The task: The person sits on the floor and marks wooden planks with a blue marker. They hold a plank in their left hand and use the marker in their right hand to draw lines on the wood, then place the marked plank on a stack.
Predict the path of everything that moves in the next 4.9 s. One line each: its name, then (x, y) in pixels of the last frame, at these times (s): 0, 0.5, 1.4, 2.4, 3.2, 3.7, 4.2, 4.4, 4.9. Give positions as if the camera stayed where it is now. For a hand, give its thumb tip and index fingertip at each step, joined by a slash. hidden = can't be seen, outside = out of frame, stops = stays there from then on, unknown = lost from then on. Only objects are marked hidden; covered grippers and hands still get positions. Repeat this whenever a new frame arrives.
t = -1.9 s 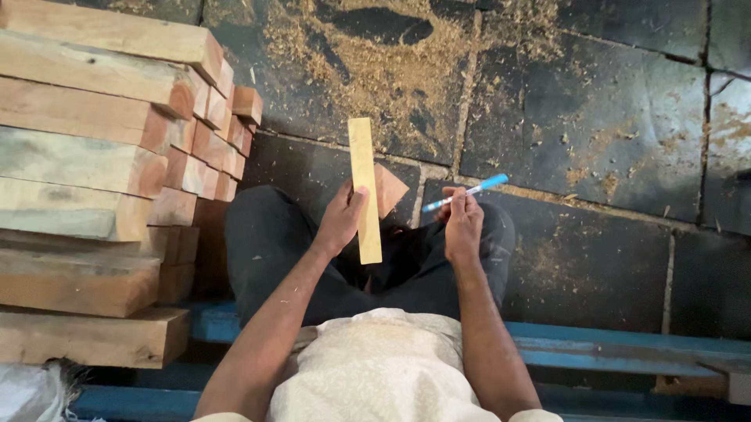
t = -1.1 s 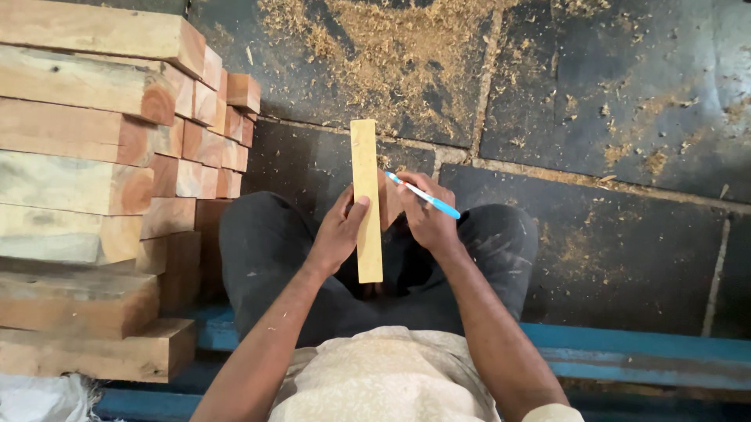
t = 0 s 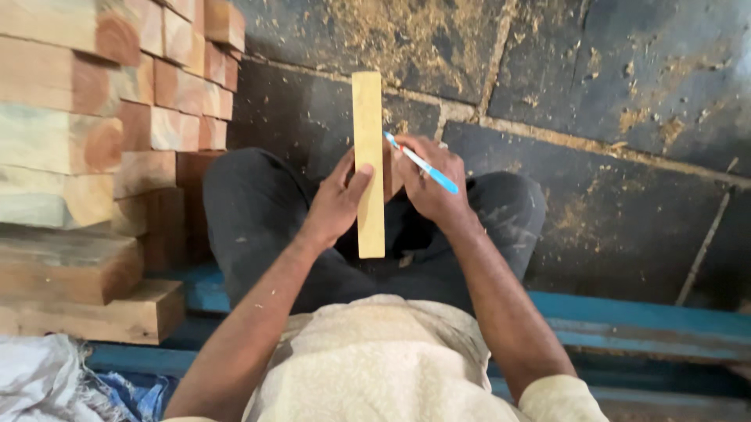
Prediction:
yellow wooden straightedge strip: (368, 165) (369, 160) (369, 165) (289, 179) (362, 174) stops
blue and white marker: (421, 163) (419, 158) (418, 128) (390, 160) (415, 188) (455, 170) (425, 171) (423, 171) (418, 170)
square tan timber block: (388, 168) (388, 168) (388, 168) (359, 177) (384, 180) stops
left hand: (368, 167)/(366, 149) (370, 164)/(370, 144) (370, 167)/(367, 145) (285, 180)/(296, 161) (361, 176)/(364, 157) stops
right hand: (400, 154)/(399, 141) (398, 150)/(397, 136) (393, 134)/(395, 133) (361, 204)/(383, 141) (378, 213)/(407, 170) (437, 163)/(429, 146) (406, 163)/(405, 150) (402, 163)/(401, 150) (397, 162)/(396, 149)

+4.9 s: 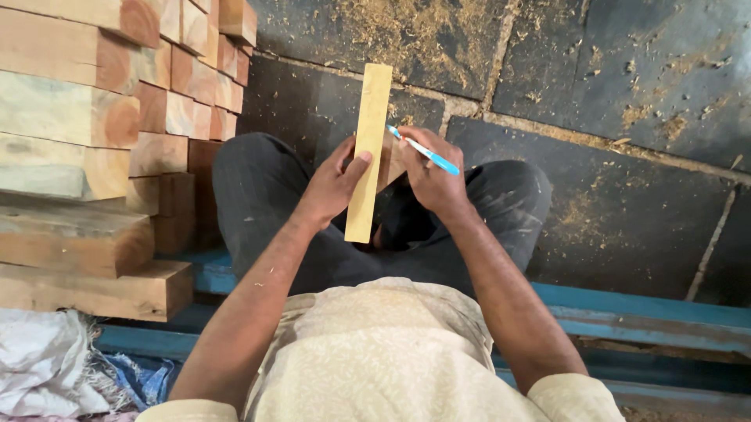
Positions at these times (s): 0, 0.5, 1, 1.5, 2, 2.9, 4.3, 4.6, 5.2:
yellow wooden straightedge strip: (368, 154) (368, 153) (369, 154) (367, 156) (292, 135) (269, 108) (381, 128) stops
blue and white marker: (424, 151) (421, 150) (408, 219) (421, 115) (413, 119) (417, 110) (460, 125) (454, 117) (443, 114)
square tan timber block: (390, 161) (390, 161) (390, 161) (390, 161) (386, 171) (389, 108) (404, 130) stops
left hand: (368, 156)/(371, 137) (369, 155)/(367, 135) (368, 158)/(362, 140) (366, 158)/(368, 138) (282, 132)/(300, 121) (263, 114)/(267, 101) (379, 122)/(381, 108) stops
right hand: (404, 143)/(402, 131) (401, 143)/(400, 131) (388, 217)/(387, 211) (399, 124)/(394, 127) (398, 139)/(400, 145) (375, 128)/(409, 98) (442, 113)/(437, 103) (434, 108)/(429, 102) (420, 104)/(419, 96)

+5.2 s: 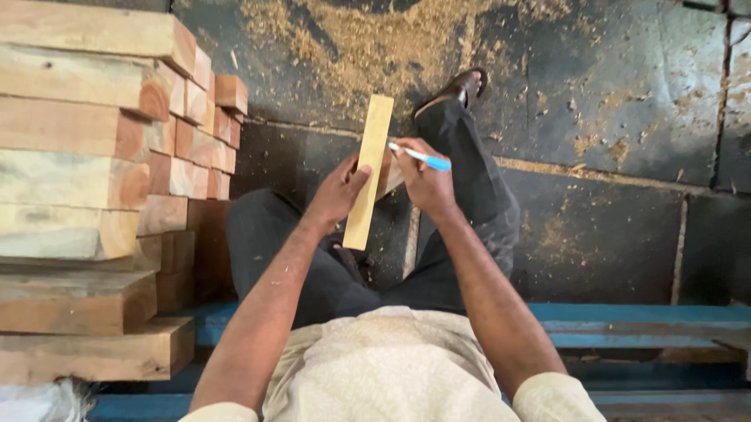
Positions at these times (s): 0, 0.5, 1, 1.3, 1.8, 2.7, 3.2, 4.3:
yellow wooden straightedge strip: (368, 172) (366, 171) (366, 171) (362, 173) (291, 182) (261, 175) (350, 169) (366, 172)
blue and white marker: (419, 156) (417, 156) (411, 211) (418, 128) (380, 153) (370, 172) (418, 177) (419, 156)
square tan timber block: (388, 173) (388, 173) (388, 173) (388, 173) (363, 175) (359, 175) (378, 167) (382, 171)
left hand: (367, 169)/(368, 155) (365, 170)/(368, 160) (364, 169)/(360, 156) (362, 170)/(363, 158) (285, 177)/(295, 171) (251, 173)/(268, 170) (347, 168)/(353, 157) (367, 170)/(370, 159)
right hand: (399, 150)/(397, 144) (396, 151)/(394, 146) (390, 215)/(388, 214) (399, 129)/(395, 125) (367, 182)/(370, 133) (355, 191)/(360, 165) (394, 174)/(401, 167) (404, 152)/(399, 147)

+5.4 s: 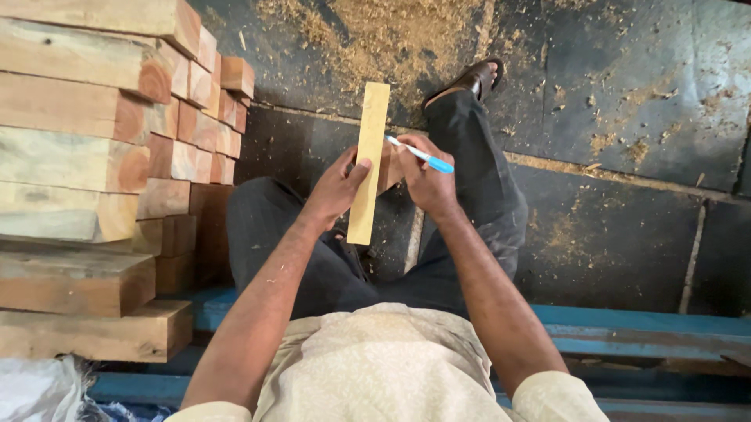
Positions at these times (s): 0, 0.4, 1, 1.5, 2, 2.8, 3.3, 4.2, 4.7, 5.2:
yellow wooden straightedge strip: (368, 163) (367, 161) (368, 162) (316, 155) (288, 184) (226, 205) (170, 228) (306, 178) (343, 169) (350, 166)
blue and white marker: (420, 155) (419, 152) (413, 198) (434, 136) (391, 92) (232, 70) (250, 55) (372, 164) (394, 170) (412, 151)
square tan timber block: (388, 168) (388, 168) (388, 168) (388, 168) (372, 136) (363, 63) stops
pale timber block with reddish end: (77, 59) (77, 59) (77, 59) (77, 59) (77, 59) (77, 59) (127, 51) (355, 176) (369, 167) (372, 167)
left hand: (368, 162)/(370, 148) (368, 159)/(369, 144) (367, 161)/(364, 146) (310, 154)/(318, 146) (280, 180)/(292, 173) (212, 210)/(227, 191) (145, 234)/(174, 207) (299, 177)/(306, 166) (340, 166)/(344, 156) (347, 162)/(349, 150)
right hand: (402, 148)/(401, 142) (401, 145)/(399, 137) (392, 202)/(391, 199) (412, 121)/(415, 115) (355, 125)/(401, 81) (207, 67)/(227, 78) (211, 60)/(223, 59) (348, 193)/(366, 150) (370, 175)/(385, 162) (401, 143)/(395, 139)

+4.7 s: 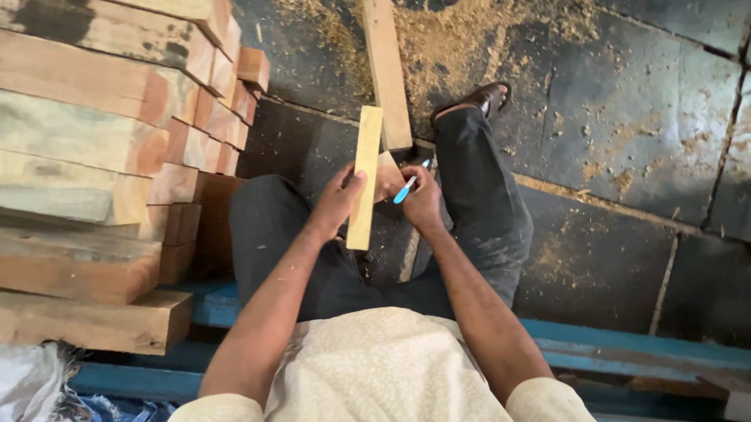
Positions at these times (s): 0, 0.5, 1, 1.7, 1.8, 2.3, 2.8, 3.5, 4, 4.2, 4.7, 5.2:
yellow wooden straightedge strip: (364, 178) (371, 176) (372, 175) (371, 173) (371, 173) (371, 173) (372, 176) (319, 167) (359, 179) (370, 176) (371, 178) (375, 169)
blue and white marker: (411, 183) (432, 167) (424, 165) (417, 166) (416, 165) (411, 169) (409, 216) (389, 162) (418, 179) (417, 181) (444, 151) (423, 177)
left hand: (362, 175)/(364, 165) (370, 172)/(371, 161) (372, 170)/(373, 157) (371, 169)/(375, 157) (372, 170)/(375, 158) (372, 169)/(374, 157) (372, 170)/(369, 155) (313, 161)/(325, 159) (357, 177)/(361, 168) (368, 171)/(369, 163) (370, 175)/(369, 165) (376, 167)/(370, 156)
right hand: (388, 186)/(403, 175) (422, 159)/(416, 153) (409, 160)/(407, 153) (404, 160)/(403, 152) (403, 160)/(402, 152) (399, 163)/(398, 157) (389, 220)/(388, 214) (387, 180)/(379, 148) (390, 183)/(409, 173) (391, 188)/(411, 180) (429, 144)/(422, 138) (402, 177)/(410, 162)

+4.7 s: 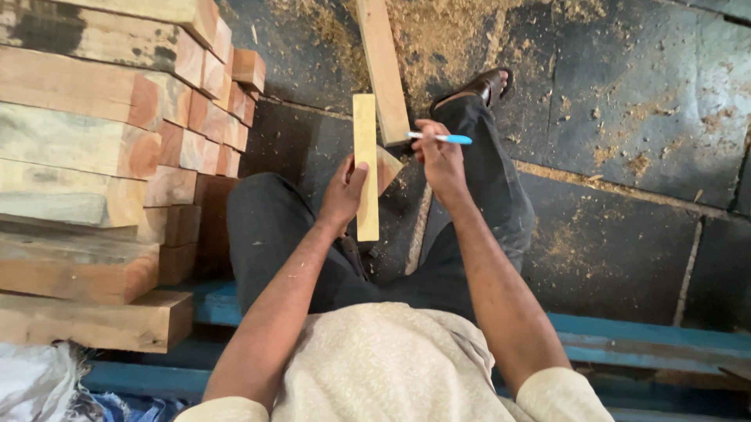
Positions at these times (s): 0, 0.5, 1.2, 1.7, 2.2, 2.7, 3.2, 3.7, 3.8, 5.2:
yellow wooden straightedge strip: (366, 168) (370, 158) (368, 159) (369, 158) (370, 160) (384, 211) (380, 211) (381, 209) (382, 208) (375, 166)
blue and white marker: (440, 137) (420, 165) (445, 148) (423, 153) (424, 157) (424, 209) (422, 210) (423, 209) (423, 206) (423, 161)
pale timber block with reddish end: (385, 169) (389, 165) (389, 163) (389, 163) (389, 163) (386, 201) (390, 201) (392, 201) (393, 199) (394, 169)
left hand: (363, 164)/(364, 154) (370, 156)/(365, 146) (366, 156)/(368, 146) (367, 155)/(370, 148) (370, 158)/(368, 148) (381, 215)/(374, 197) (378, 216)/(371, 197) (379, 214)/(372, 196) (380, 212)/(373, 195) (377, 161)/(376, 151)
right hand: (424, 130)/(417, 125) (399, 166)/(407, 150) (435, 138)/(425, 132) (408, 145)/(407, 142) (407, 147)/(406, 139) (407, 217)/(407, 206) (406, 216)/(405, 204) (407, 215)/(407, 202) (408, 212)/(408, 201) (408, 154)/(408, 147)

